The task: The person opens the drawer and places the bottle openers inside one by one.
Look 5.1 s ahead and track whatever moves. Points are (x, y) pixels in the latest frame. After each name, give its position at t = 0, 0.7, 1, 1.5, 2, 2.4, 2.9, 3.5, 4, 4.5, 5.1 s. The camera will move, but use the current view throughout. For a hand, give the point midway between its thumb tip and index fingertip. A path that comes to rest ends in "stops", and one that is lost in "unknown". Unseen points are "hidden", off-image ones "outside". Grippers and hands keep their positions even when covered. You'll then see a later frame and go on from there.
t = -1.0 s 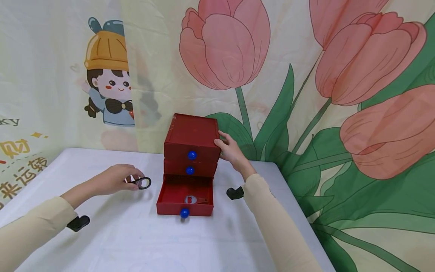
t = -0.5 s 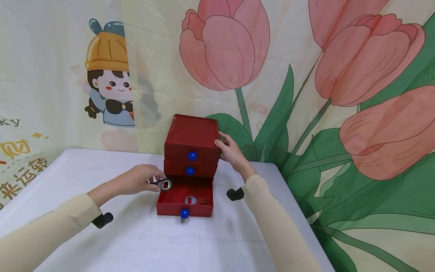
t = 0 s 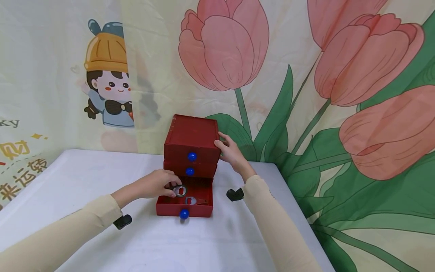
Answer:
black-handled bottle opener: (176, 190) (180, 198) stops
left hand: (176, 192) (180, 199) (180, 200) (181, 198) (172, 197) (167, 205) (158, 208) (160, 222) (174, 219) (181, 217) (183, 215)

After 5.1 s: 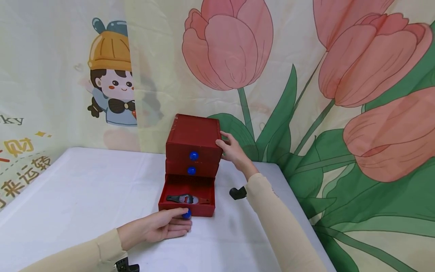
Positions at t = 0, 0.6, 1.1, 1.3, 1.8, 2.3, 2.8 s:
red drawer with blue knob: (188, 199) (188, 196) (189, 191) (188, 188) (190, 185) (191, 182) (191, 181)
left hand: (185, 215) (185, 209) (187, 200) (187, 197) (189, 191) (189, 187) (189, 186)

